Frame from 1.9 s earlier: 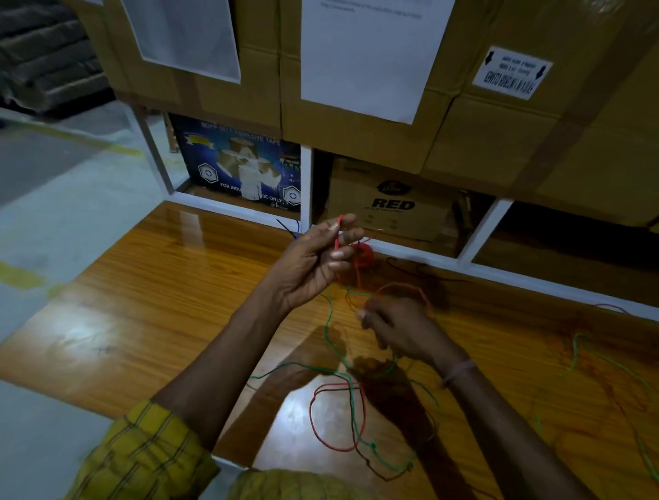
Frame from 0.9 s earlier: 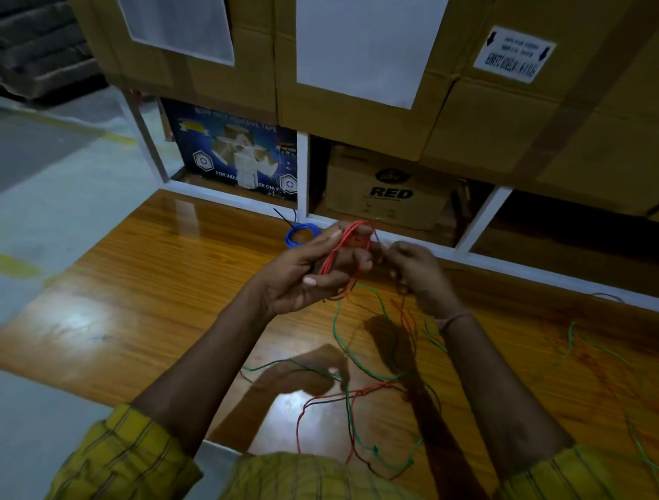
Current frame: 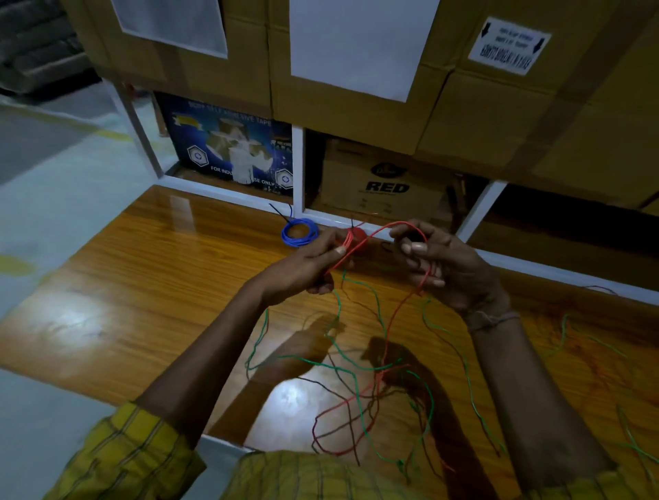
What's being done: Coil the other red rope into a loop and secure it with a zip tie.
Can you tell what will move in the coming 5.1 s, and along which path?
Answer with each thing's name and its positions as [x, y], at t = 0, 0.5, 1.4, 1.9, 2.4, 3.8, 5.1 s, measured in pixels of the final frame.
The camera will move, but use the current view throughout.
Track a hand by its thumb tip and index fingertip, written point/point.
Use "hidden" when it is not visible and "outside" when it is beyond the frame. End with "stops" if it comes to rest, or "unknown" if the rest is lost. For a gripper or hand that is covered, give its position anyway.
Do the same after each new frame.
long red rope: [358, 245] [331, 215] [330, 240] [341, 241] [339, 229] [337, 224] [352, 240]
loose green rope: [360, 369] [352, 369] [349, 373] [352, 367] [355, 374] [344, 374] [353, 371]
left hand: [345, 248]/[354, 244] [314, 197]/[350, 196] [312, 192]/[329, 194] [343, 230]/[343, 216] [343, 231]/[346, 215] [336, 207]/[359, 203] [333, 219]/[345, 227]
right hand: [409, 249]/[389, 237] [392, 239]/[368, 267] [344, 304]/[335, 311] [381, 243]/[368, 261] [379, 274]/[376, 274] [346, 288]/[337, 301] [374, 256]/[383, 259]

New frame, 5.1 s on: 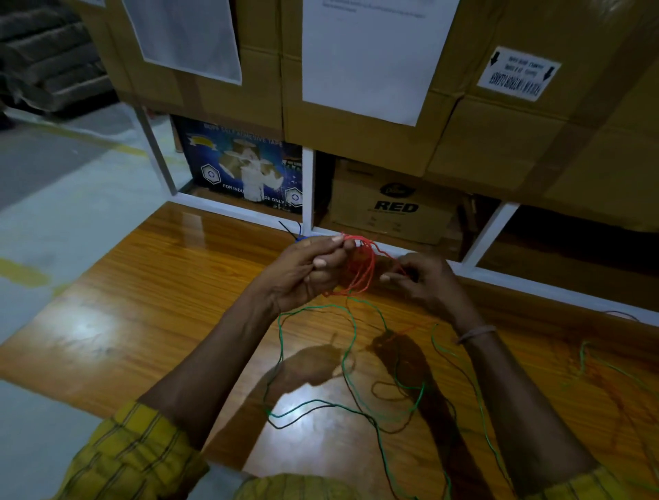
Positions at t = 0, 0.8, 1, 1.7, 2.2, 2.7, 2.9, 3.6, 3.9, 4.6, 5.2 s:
long red rope: [360, 263] [329, 241] [340, 255] [343, 273] [346, 255] [364, 284] [360, 291] [353, 261] [364, 274] [359, 256] [352, 245]
loose green rope: [360, 397] [361, 399] [362, 399] [365, 397] [371, 411] [382, 391] [382, 388] [371, 398] [373, 397] [358, 399] [374, 392]
left hand: [342, 242]/[353, 250] [322, 214]/[337, 210] [343, 239]/[357, 232] [340, 261]/[374, 264] [352, 259]/[358, 256] [361, 280]/[375, 288] [358, 279]/[384, 296] [360, 270]/[363, 263] [369, 276]/[382, 277] [355, 238]/[382, 243] [357, 249]/[361, 245]
right hand: [383, 279]/[392, 282] [336, 338]/[317, 312] [365, 302]/[350, 294] [372, 281]/[371, 296] [360, 337]/[344, 342] [448, 235]/[424, 232] [422, 247]/[406, 253] [364, 373]/[345, 344] [418, 296]/[383, 282] [375, 294]/[365, 323] [395, 329]/[384, 320]

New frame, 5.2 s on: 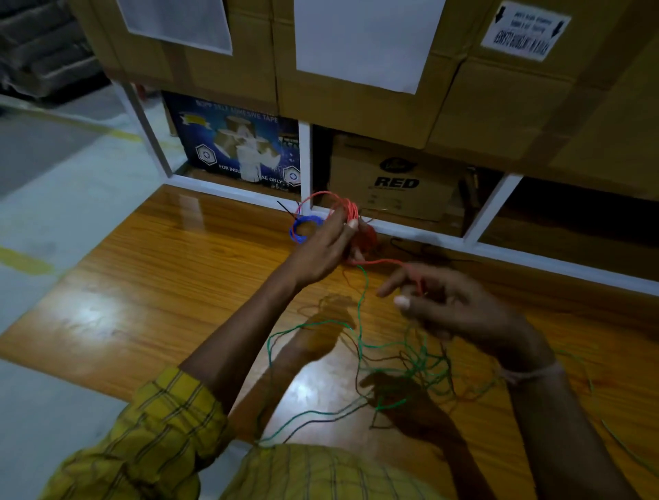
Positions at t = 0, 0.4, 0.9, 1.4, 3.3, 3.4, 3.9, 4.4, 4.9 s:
long red rope: [351, 219] [359, 260] [350, 233] [355, 238] [381, 249] [379, 259] [364, 227] [373, 226] [374, 258]
loose green rope: [376, 363] [388, 374] [385, 375] [395, 334] hidden [397, 366] [378, 374] [375, 364] [397, 351]
left hand: [356, 223]/[361, 220] [362, 247]/[384, 262] [345, 205]/[373, 209] [363, 248]/[357, 258] [375, 248]/[386, 257] [374, 250]/[393, 265] [359, 205]/[397, 214] [376, 221]/[384, 225] [381, 239]/[401, 264]
right hand: [396, 300]/[385, 292] [425, 222]/[416, 227] [353, 301]/[350, 315] [414, 276]/[416, 279] unknown

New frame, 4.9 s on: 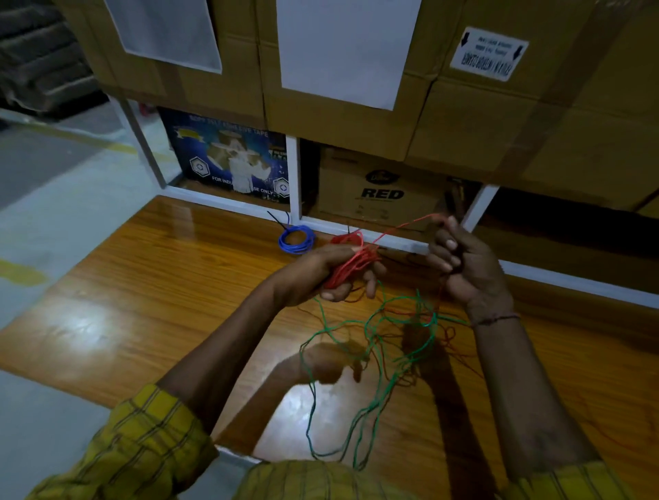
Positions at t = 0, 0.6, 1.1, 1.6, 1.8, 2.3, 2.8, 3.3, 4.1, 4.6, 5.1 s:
long red rope: [353, 264] [341, 224] [350, 246] [356, 238] [347, 227] [346, 232] [360, 240] [332, 224] [347, 256] [340, 233] [351, 252]
loose green rope: [376, 356] [344, 361] [355, 362] [356, 369] [350, 367] [348, 361] [357, 367] [332, 364] [338, 354] [339, 378] [361, 326]
left hand: [358, 245]/[378, 270] [343, 213]/[361, 218] [348, 243]/[358, 260] [354, 227]/[386, 241] [346, 203]/[375, 212] [349, 229]/[361, 233] [358, 224]/[388, 239] [333, 218]/[346, 218] [344, 244]/[370, 260] [340, 229]/[354, 232] [347, 251]/[351, 271]
right hand: [443, 223]/[431, 226] [356, 315]/[360, 329] [445, 236]/[419, 229] [383, 255]/[381, 273] [339, 293]/[335, 317] [382, 272]/[376, 280] [395, 233]/[386, 246] [341, 311]/[347, 321] [378, 247]/[380, 255] [335, 315]/[332, 319] [404, 249]/[397, 254]

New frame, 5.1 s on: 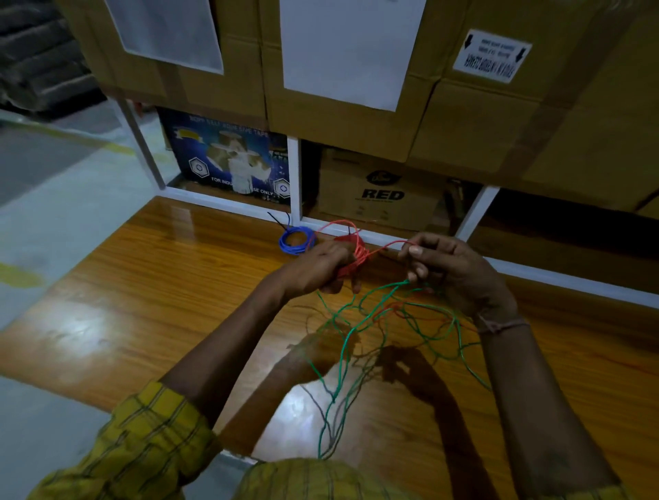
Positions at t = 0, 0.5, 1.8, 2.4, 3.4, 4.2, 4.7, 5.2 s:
long red rope: [355, 254] [360, 229] [366, 234] [364, 236] [365, 254] [360, 232] [363, 265] [360, 229]
loose green rope: [366, 328] [344, 348] [353, 371] [357, 362] [363, 364] [351, 363] [368, 372] [351, 377]
left hand: [351, 253]/[354, 273] [356, 212]/[387, 231] [368, 235]/[374, 238] [360, 216]/[388, 232] [370, 234]/[385, 253] [364, 227]/[374, 232] [368, 251]/[381, 264] [358, 211]/[378, 216]
right hand: [409, 251]/[402, 256] [374, 291]/[368, 278] [414, 260]/[390, 248] [402, 252]/[394, 259] [447, 211]/[431, 219] [369, 296]/[372, 303] [443, 207]/[433, 213] [353, 287]/[348, 306]

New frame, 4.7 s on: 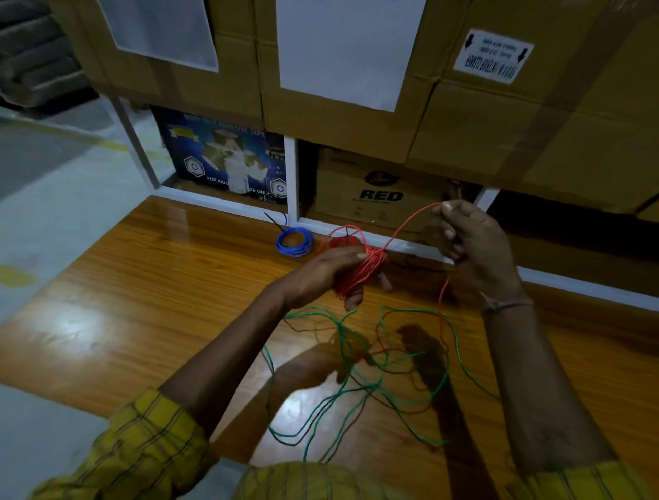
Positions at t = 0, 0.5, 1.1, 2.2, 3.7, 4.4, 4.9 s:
long red rope: [360, 268] [358, 232] [355, 260] [353, 261] [402, 317] [390, 294] [379, 291]
loose green rope: [366, 376] [348, 380] stops
left hand: [366, 255]/[379, 267] [356, 214]/[377, 219] [357, 251]/[368, 261] [354, 254]/[354, 273] [396, 275]/[395, 301] [382, 266]/[377, 277] [369, 266]/[365, 274]
right hand: [443, 210]/[433, 216] [350, 291]/[345, 310] [425, 206]/[415, 220] [388, 250]/[392, 256] [417, 313]/[413, 293] [412, 268]/[408, 267] [402, 256]/[400, 263]

